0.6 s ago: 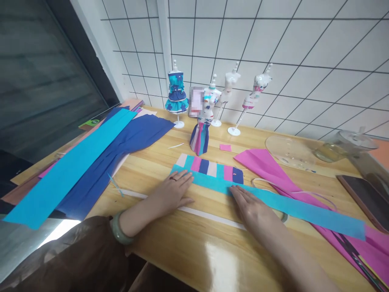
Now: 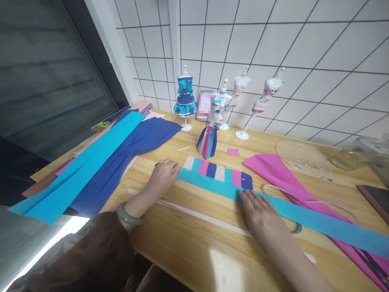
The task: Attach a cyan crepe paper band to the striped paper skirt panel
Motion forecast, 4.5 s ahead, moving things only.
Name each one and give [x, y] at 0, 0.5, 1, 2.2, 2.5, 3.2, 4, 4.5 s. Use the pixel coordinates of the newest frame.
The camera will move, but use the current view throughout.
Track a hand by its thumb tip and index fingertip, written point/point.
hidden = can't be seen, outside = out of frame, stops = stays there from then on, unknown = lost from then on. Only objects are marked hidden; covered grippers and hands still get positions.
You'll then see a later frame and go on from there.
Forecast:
striped paper skirt panel with cyan band: [215, 175] [215, 175] [214, 176] [215, 175] [217, 174] [223, 169] [227, 168] [210, 165]
cyan crepe paper strip: [328, 225] [328, 225] [328, 225] [328, 225] [328, 225] [348, 231] [363, 238] [387, 244]
left hand: [180, 168]/[180, 166] [184, 169]/[182, 170] [185, 168]/[183, 160] [191, 168]/[189, 150] [198, 169]/[194, 148] [207, 162]/[197, 143] [224, 165]/[215, 135] [205, 154]/[199, 125]
right hand: [252, 209]/[240, 194] [254, 212]/[244, 197] [253, 210]/[243, 198] [253, 209]/[242, 196] [252, 209]/[242, 196] [253, 207]/[244, 197] [272, 193]/[265, 193] [269, 192]/[260, 194]

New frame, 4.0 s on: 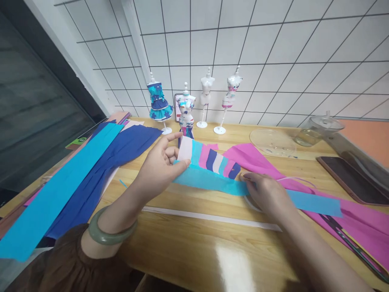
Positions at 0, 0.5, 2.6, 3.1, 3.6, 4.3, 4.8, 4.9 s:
striped paper skirt panel with cyan band: [208, 164] [190, 164] [161, 197] stops
cyan crepe paper strip: [304, 202] [303, 200] [233, 204] [229, 201] [233, 198] [237, 196] stops
black and yellow thread snips: [353, 243] [353, 243] hidden hidden [215, 238] [209, 228] [204, 224] [202, 224]
left hand: [192, 162]/[183, 135] [171, 155]/[165, 128] [129, 206]/[129, 190] [125, 198]/[126, 184] [128, 194]/[131, 183] [129, 201]/[133, 193] stops

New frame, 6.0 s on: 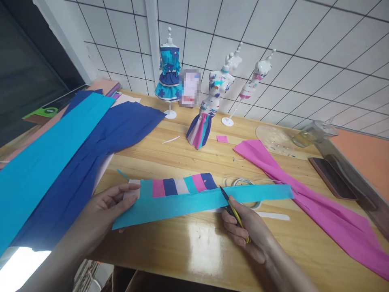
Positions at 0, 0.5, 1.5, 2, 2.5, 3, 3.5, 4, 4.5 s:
striped paper skirt panel with cyan band: [172, 192] [171, 192] [155, 195] [138, 245] [159, 235] [182, 163] [172, 163] stops
black and yellow thread snips: [233, 212] [234, 212] [235, 230] [238, 233] [238, 233] [238, 233] [238, 233] [238, 233] hidden
left hand: [138, 195]/[139, 186] [137, 193]/[137, 185] [113, 196]/[112, 173] unknown
right hand: [228, 195]/[232, 221] [225, 197]/[235, 223] [240, 253]/[236, 232] [215, 212]/[208, 196] [206, 264]/[180, 225] [213, 174]/[211, 165] [197, 178]/[191, 165] [198, 185]/[187, 169] [202, 181]/[191, 166]

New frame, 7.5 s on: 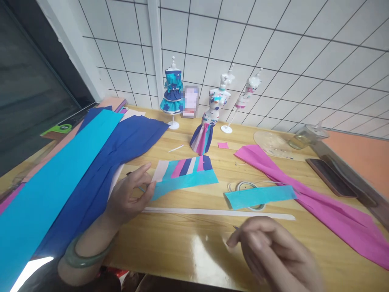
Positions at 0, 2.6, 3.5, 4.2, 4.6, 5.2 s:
striped paper skirt panel with cyan band: [185, 173] [166, 184] [193, 168] stops
left hand: [152, 184]/[149, 163] [103, 135]/[132, 127] [160, 168]/[162, 154] [151, 166]/[154, 157] [160, 172]/[157, 171] [159, 167]/[158, 154]

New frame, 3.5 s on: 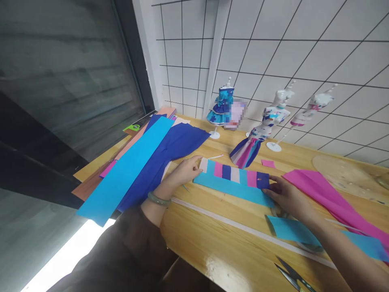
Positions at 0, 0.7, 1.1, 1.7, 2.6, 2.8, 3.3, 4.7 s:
striped paper skirt panel with cyan band: [232, 178] [231, 179] [231, 178] [232, 178] [270, 184] [277, 177] [269, 199] [236, 172]
black and yellow thread snips: [296, 278] [296, 278] [296, 278] [296, 278] [296, 278] [296, 278] [296, 278] [284, 243]
left hand: [202, 170]/[204, 158] [194, 167]/[196, 159] [200, 174]/[197, 172] [200, 169]/[200, 158] [238, 195]/[241, 170] [259, 206]/[259, 187] [278, 224]/[274, 207] [246, 180]/[231, 165]
right hand: [262, 188]/[262, 178] [263, 189]/[263, 179] [264, 190]/[264, 178] [273, 192]/[273, 178] [346, 182]/[336, 145] [351, 151]/[344, 108] [288, 154]/[290, 120] [311, 245]/[288, 240]

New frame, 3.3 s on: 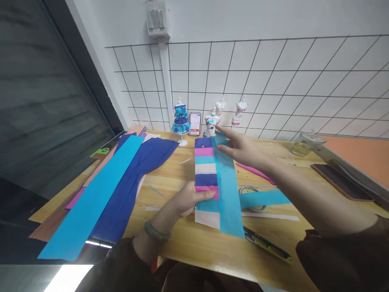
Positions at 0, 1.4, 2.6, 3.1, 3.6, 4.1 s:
striped paper skirt panel with cyan band: [213, 180] [191, 167] [199, 173] [201, 175] [204, 176] [204, 177]
black and yellow thread snips: [267, 245] [243, 214] [222, 199] stops
left hand: [218, 195]/[220, 185] [197, 171]/[189, 163] [201, 179]/[196, 176] [203, 182]/[199, 181] [209, 181]/[204, 183] [210, 185]/[203, 187]
right hand: [218, 146]/[214, 124] [243, 203]/[234, 207] [224, 182]/[216, 188] [226, 179]/[219, 186] [229, 179]/[222, 187] [229, 180]/[222, 190]

